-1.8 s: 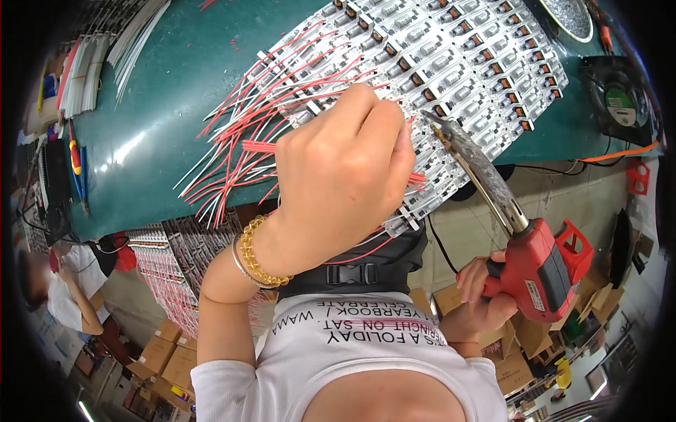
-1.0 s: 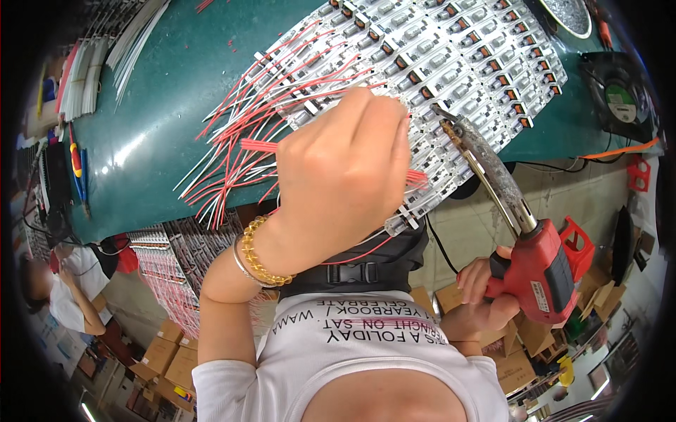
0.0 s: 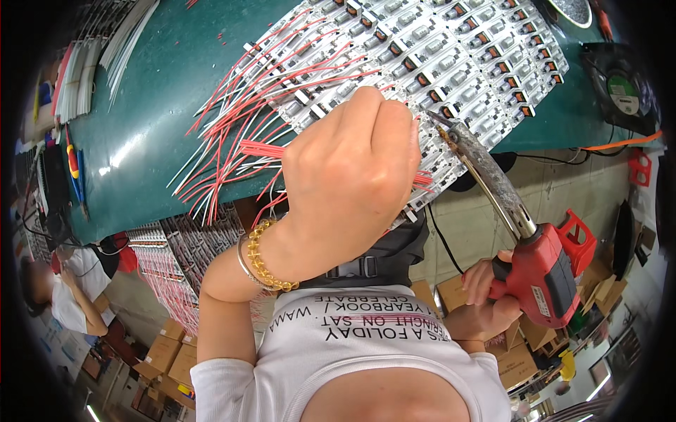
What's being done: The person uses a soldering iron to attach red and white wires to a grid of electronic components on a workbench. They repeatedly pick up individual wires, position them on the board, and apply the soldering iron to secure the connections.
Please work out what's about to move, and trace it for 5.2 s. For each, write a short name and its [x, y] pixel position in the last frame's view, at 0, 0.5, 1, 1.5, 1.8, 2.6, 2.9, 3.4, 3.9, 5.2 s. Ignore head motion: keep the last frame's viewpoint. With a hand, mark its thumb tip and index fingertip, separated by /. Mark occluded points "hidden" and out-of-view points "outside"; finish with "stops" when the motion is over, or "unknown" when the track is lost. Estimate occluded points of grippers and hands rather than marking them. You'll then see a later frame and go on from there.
red soldering gun: [533, 250] [544, 250] [529, 255] [534, 260] [543, 259] [546, 270] [532, 269] [535, 270] [545, 274] [538, 276]
bunch of red wires: [338, 164] [360, 171] [347, 169] [347, 170] [355, 177] [359, 178] [363, 176] [361, 180] [377, 180] [370, 182]
left hand: [392, 127]/[392, 129] [397, 162]/[394, 159] [400, 140]/[401, 143] [401, 140]/[402, 143] [412, 146]/[406, 145] [421, 154]/[417, 161] [418, 154]/[415, 162] [415, 153]/[414, 165] [425, 168]/[417, 175] [428, 165]/[419, 175]
right hand: [512, 314]/[502, 238] [524, 325]/[509, 240] [513, 320]/[500, 255] [511, 319]/[503, 247] [519, 327]/[508, 249] [521, 332]/[516, 259] [517, 329]/[507, 263] [512, 328]/[506, 259] [522, 335]/[517, 263] [514, 333]/[511, 268]

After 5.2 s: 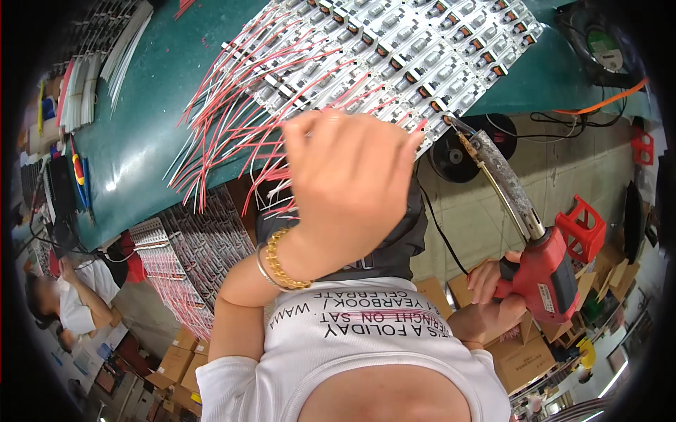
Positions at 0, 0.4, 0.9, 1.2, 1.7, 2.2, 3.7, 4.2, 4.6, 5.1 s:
red soldering gun: [541, 250] [534, 262] [515, 260] [527, 260] [548, 237] [593, 186] [483, 62] [467, 56] [481, 77] [509, 81]
white circuit board panel: [381, 58] [381, 58] [381, 58] [381, 58] [381, 58] [393, 42] [312, 66] stops
bunch of red wires: [344, 155] [353, 172] [350, 170] [351, 170] [295, 194] [355, 66] [241, 48] [240, 48] [240, 51] [206, 20]
left hand: [402, 135]/[392, 144] [411, 152]/[410, 165] [402, 150]/[402, 163] [405, 150]/[405, 164] [313, 187]/[303, 186] [418, 43]/[402, 32] [272, 20]/[256, 28] [271, 21]/[255, 27] [271, 21]/[256, 27] [232, 2]/[220, 9]
right hand: [520, 314]/[511, 245] [518, 319]/[506, 252] [496, 318]/[490, 260] [505, 316]/[501, 253] [529, 301]/[518, 230] [567, 261]/[558, 181] [488, 151]/[468, 111] [479, 140]/[459, 110] [460, 175]/[475, 127] [497, 180]/[481, 114]

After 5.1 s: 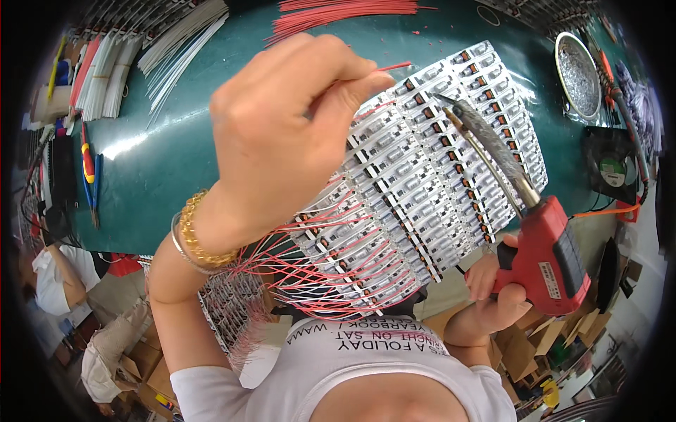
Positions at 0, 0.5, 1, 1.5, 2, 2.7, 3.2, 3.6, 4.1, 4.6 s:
red soldering gun: [540, 223] [521, 217] [522, 222] [524, 223] [534, 236] [519, 236] [531, 240] [531, 253] [513, 253] [519, 253]
bunch of red wires: [333, 90] [336, 134] [333, 136] [335, 135] [355, 141] [345, 147] [352, 139] [356, 156] stops
left hand: [369, 85]/[354, 87] [394, 117]/[380, 124] [393, 114]/[380, 124] [393, 116]/[380, 125] [395, 126]/[389, 130] [397, 131]/[387, 141] [399, 127]/[393, 128] [404, 146]/[395, 152] stops
right hand: [517, 294]/[511, 229] [512, 291]/[498, 236] [504, 293]/[499, 240] [510, 298]/[499, 234] [518, 306]/[504, 239] [501, 302]/[493, 249] [512, 307]/[502, 241] [512, 317]/[505, 253] [497, 314]/[494, 260] [502, 315]/[497, 252]

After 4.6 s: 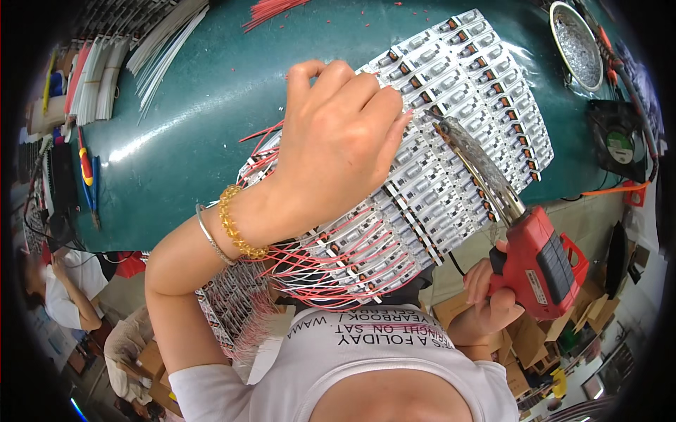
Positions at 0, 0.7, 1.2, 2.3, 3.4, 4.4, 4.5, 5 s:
red soldering gun: [526, 232] [522, 241] [518, 253] [534, 246] [514, 254] [523, 260] [518, 259] [523, 264]
bunch of red wires: [343, 135] [352, 149] [351, 149] hidden hidden hidden hidden hidden
bunch of red wires: hidden hidden hidden outside [378, 162] [381, 180] stops
left hand: [397, 115]/[386, 125] [399, 136]/[396, 135] [399, 136]/[394, 135] outside [396, 156]/[384, 161] [399, 173]/[394, 176] stops
right hand: [508, 301]/[502, 233] [511, 311]/[498, 249] [500, 312]/[497, 248] [517, 300]/[510, 244] [494, 311]/[489, 258] [509, 323]/[496, 265] [505, 316]/[493, 267] [506, 324]/[500, 260]

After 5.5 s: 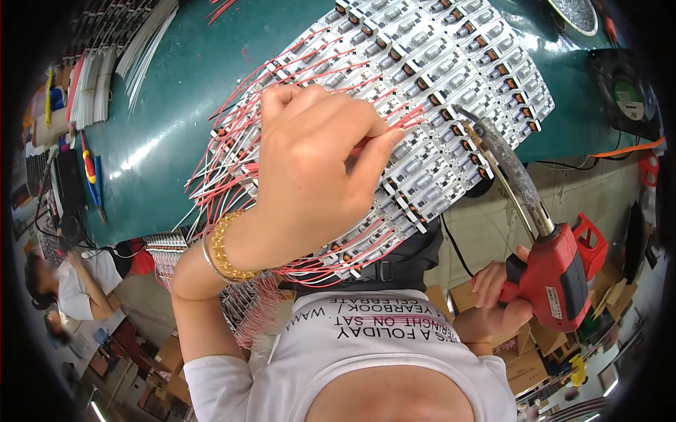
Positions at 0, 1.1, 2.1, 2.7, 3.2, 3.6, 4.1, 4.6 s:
red soldering gun: [550, 247] [552, 248] [537, 258] [534, 261] [533, 266] [543, 264] [540, 278] [526, 275]
bunch of red wires: [356, 148] [359, 130] [357, 163] [364, 167] [366, 171] [373, 162] [379, 184] [381, 186]
left hand: [384, 137]/[374, 140] [385, 125]/[378, 135] [399, 142]/[393, 155] [407, 156]/[406, 163] [408, 157]/[407, 161] [408, 155]/[408, 150] [424, 168]/[421, 177] [424, 168]/[421, 176]
right hand: [520, 323]/[513, 243] [526, 315]/[520, 240] [511, 323]/[507, 253] [514, 322]/[510, 255] [511, 329]/[512, 258] [517, 326]/[514, 258] [516, 334]/[515, 268] [503, 331]/[504, 274]

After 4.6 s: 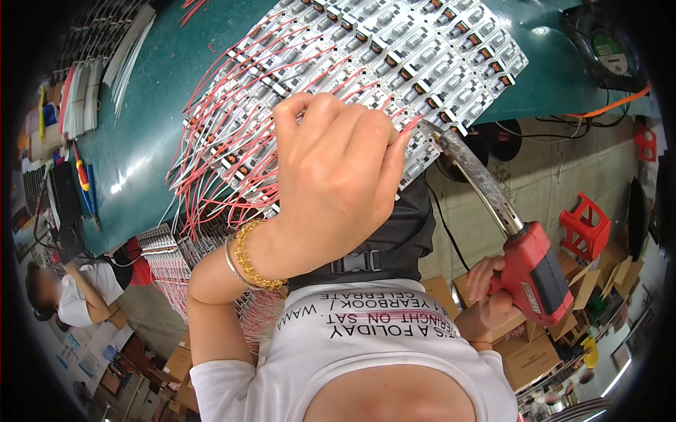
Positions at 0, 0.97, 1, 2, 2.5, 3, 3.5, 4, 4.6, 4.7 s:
red soldering gun: [523, 246] [527, 253] [525, 252] [535, 264] [533, 267] [559, 245] [585, 201] [619, 185] [600, 171] [598, 167]
bunch of red wires: [346, 158] [365, 150] [365, 150] [382, 160] [383, 160] [382, 165] outside hidden hidden hidden
bunch of white wires: hidden hidden hidden hidden hidden hidden [129, 65] [136, 64] [106, 56] [118, 57]
left hand: [390, 136]/[386, 143] [399, 147]/[394, 151] [399, 147]/[394, 151] [409, 160]/[407, 163] [410, 158]/[404, 163] [398, 152]/[397, 155] outside [147, 59]/[145, 41] [117, 45]/[115, 48] [123, 49]/[121, 52]
right hand: [504, 310]/[499, 248] [508, 314]/[505, 254] [507, 313]/[503, 255] [514, 323]/[510, 256] [507, 320]/[506, 260] [534, 312]/[526, 231] [561, 256]/[562, 198] [579, 267]/[603, 174] [569, 248]/[574, 168] [567, 249]/[571, 166]

